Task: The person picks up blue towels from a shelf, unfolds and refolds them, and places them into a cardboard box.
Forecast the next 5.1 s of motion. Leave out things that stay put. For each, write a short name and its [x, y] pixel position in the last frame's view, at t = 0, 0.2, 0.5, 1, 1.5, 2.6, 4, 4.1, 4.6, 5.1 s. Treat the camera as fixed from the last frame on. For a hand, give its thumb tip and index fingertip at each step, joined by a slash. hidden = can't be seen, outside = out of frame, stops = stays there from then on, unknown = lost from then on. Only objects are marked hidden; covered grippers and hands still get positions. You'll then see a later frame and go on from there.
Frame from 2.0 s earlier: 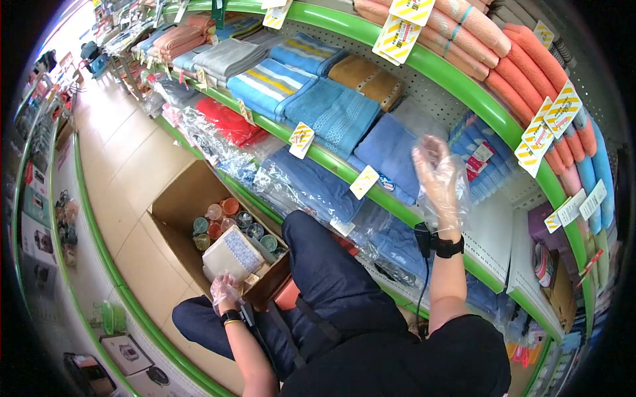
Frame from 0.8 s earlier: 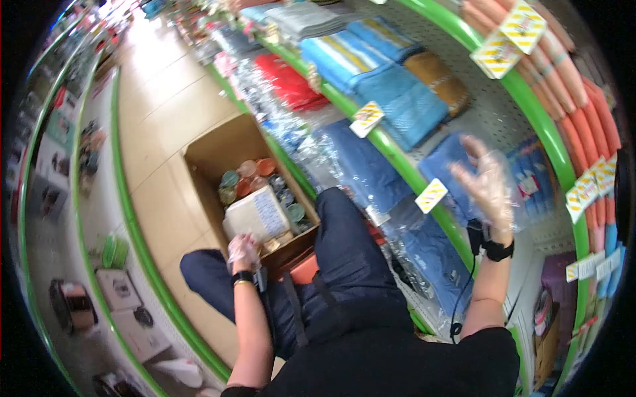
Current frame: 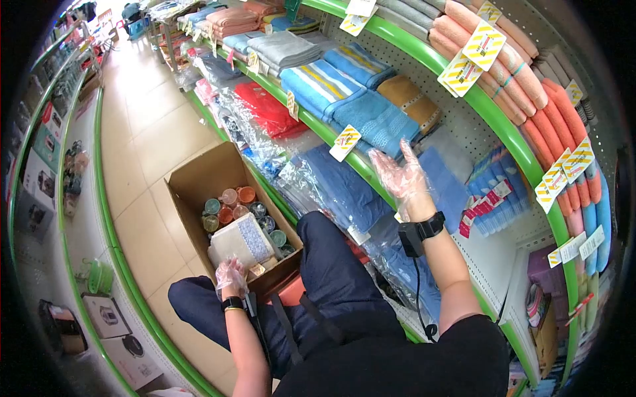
turquoise towel with yellow striped tag: [380, 122] [380, 122] [379, 124] [356, 140] [253, 257] [237, 237] [237, 237] hidden hidden hidden
turquoise towel with white tag: hidden hidden hidden hidden [374, 134] [374, 134] [307, 205] [271, 241] [247, 244] [235, 237]
left hand: [225, 258]/[228, 257] [225, 259]/[228, 257] [225, 262]/[228, 261] [226, 254]/[234, 251] [220, 260]/[231, 254] [227, 263]/[225, 260] [219, 253]/[232, 247] [222, 256]/[238, 247] [233, 259]/[225, 246] [223, 254]/[219, 251]
right hand: [404, 140]/[380, 151] [406, 134]/[381, 146] [398, 128]/[386, 135] [388, 154]/[384, 149] [271, 248]/[268, 244] [410, 136]/[396, 137] [344, 201]/[332, 198] [307, 232]/[295, 224] [268, 244]/[267, 225] [307, 237]/[303, 218]

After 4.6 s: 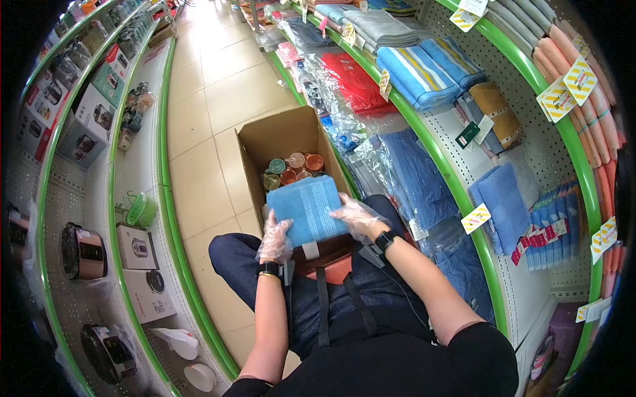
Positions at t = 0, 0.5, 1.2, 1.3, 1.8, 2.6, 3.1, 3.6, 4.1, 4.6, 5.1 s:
turquoise towel with white tag: [306, 210] [295, 201] [295, 201] [295, 201] [295, 201] [295, 201] [295, 201] [295, 201] hidden hidden hidden
periwinkle towel with yellow striped tag: [501, 206] [501, 206] [501, 206] [501, 206] [501, 206] [505, 200] [503, 202] [360, 241] [302, 206] stops
left hand: [291, 222]/[286, 208] [280, 215]/[276, 211] [288, 220]/[273, 210] [290, 221]/[275, 210] [288, 220]/[272, 211] [286, 220]/[277, 214] [283, 220]/[271, 210] [282, 210]/[310, 212] [285, 220]/[284, 214] [285, 221]/[287, 214] [292, 222]/[282, 213]
right hand: [331, 215]/[333, 197] [378, 219]/[378, 199] [527, 237]/[515, 236] [530, 235]/[519, 235] [529, 250]/[503, 250] [538, 236]/[520, 220] [523, 216]/[519, 213] [401, 230]/[394, 226] [339, 218]/[339, 197] [486, 230]/[481, 217] [532, 254]/[508, 250]

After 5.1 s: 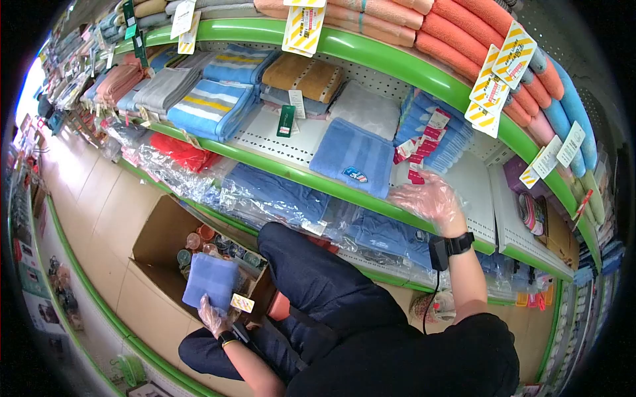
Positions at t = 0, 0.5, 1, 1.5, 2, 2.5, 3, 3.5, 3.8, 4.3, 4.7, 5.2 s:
periwinkle towel with yellow striped tag: [211, 282] [211, 282] [210, 282] [199, 297] hidden hidden hidden [212, 285] [212, 285] [210, 284] [213, 291] [239, 268]
periwinkle towel with blue shield label: [353, 157] [351, 151] [352, 160] [217, 276] [211, 285] [206, 289] [211, 286] [243, 152] [271, 127] stops
left hand: [215, 300]/[204, 299] [208, 298]/[208, 297] [208, 299]/[207, 296] [209, 304]/[206, 298] [200, 306]/[207, 297] [196, 304]/[202, 300] [197, 301]/[205, 296] [203, 302]/[206, 301] [201, 303]/[206, 301] [210, 301]/[202, 297] [200, 312]/[188, 297] [221, 299]/[214, 290]
right hand: [423, 169]/[398, 183] [389, 150]/[377, 161] [377, 165]/[370, 159] [224, 265]/[212, 255] [226, 267]/[222, 255] [215, 279]/[218, 264] [219, 278]/[215, 269] [269, 164]/[269, 149] [287, 139]/[290, 130] [275, 169]/[288, 143] [239, 252]/[237, 269] [249, 260]/[242, 255]

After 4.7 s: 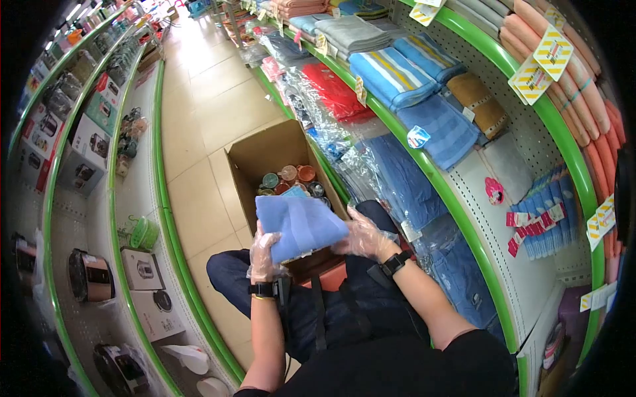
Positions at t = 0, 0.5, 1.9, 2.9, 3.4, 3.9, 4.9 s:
turquoise towel with white tag: [293, 194] [293, 194] [293, 194] [283, 218] [283, 215] [298, 237] [493, 189]
periwinkle towel with yellow striped tag: [299, 226] [346, 223] [440, 124] stops
left hand: [276, 237]/[273, 217] [304, 239]/[301, 226] [278, 234]/[273, 231] [278, 236]/[269, 236] [279, 236]/[273, 230] [281, 257]/[278, 253] [276, 225]/[280, 224]
right hand: [348, 210]/[333, 222] [362, 223]/[354, 215] [454, 132]/[451, 130] [303, 236]/[310, 214] [304, 216]/[308, 215] [328, 218]/[311, 228] [506, 212]/[505, 203]

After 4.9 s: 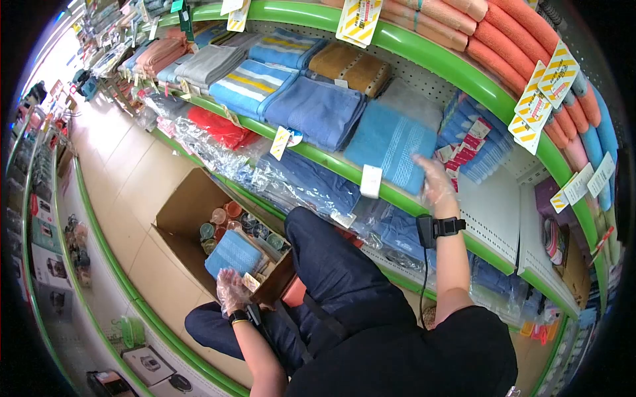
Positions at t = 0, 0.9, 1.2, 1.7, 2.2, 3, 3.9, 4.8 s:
turquoise towel with yellow striped tag: [233, 255] [233, 255] [227, 258] [232, 265] [259, 254] [388, 143] stops
left hand: [220, 272]/[224, 270] [234, 281]/[226, 281] [227, 281]/[218, 279] [226, 281]/[226, 277] [236, 280]/[240, 272] stops
right hand: [418, 158]/[415, 149] [253, 247]/[250, 234] [249, 260]/[252, 246] [248, 243]/[248, 247] [269, 255]/[263, 254] [412, 149]/[407, 147] [331, 140]/[308, 142] [354, 97]/[323, 91]

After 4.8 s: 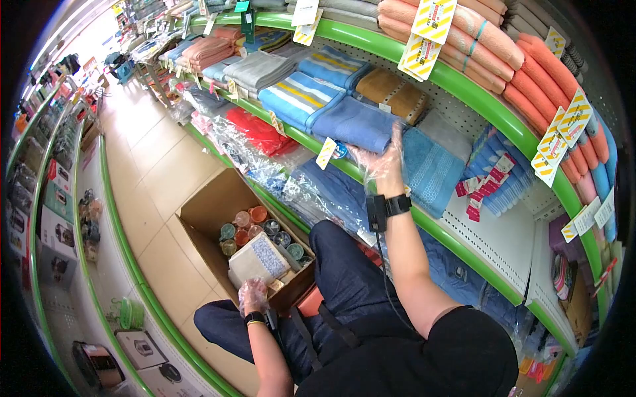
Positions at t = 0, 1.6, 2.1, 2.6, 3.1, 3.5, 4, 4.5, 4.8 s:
periwinkle towel with yellow striped tag: [358, 125] [263, 268] [263, 265] [263, 266] [263, 265] [264, 266] [245, 276] hidden hidden
periwinkle towel with blue shield label: hidden [359, 133] [359, 133] [359, 127] [358, 125] [357, 128] [272, 261] [260, 265] [257, 264]
left hand: [252, 280]/[255, 279] [258, 290]/[254, 285] stops
right hand: [399, 122]/[371, 114] [337, 184]/[334, 174] [367, 152]/[351, 151] [376, 133]/[353, 143] [394, 125]/[364, 123] [356, 145]/[363, 134] [298, 244]/[296, 243] [292, 262]/[287, 261] [285, 258]/[289, 256]

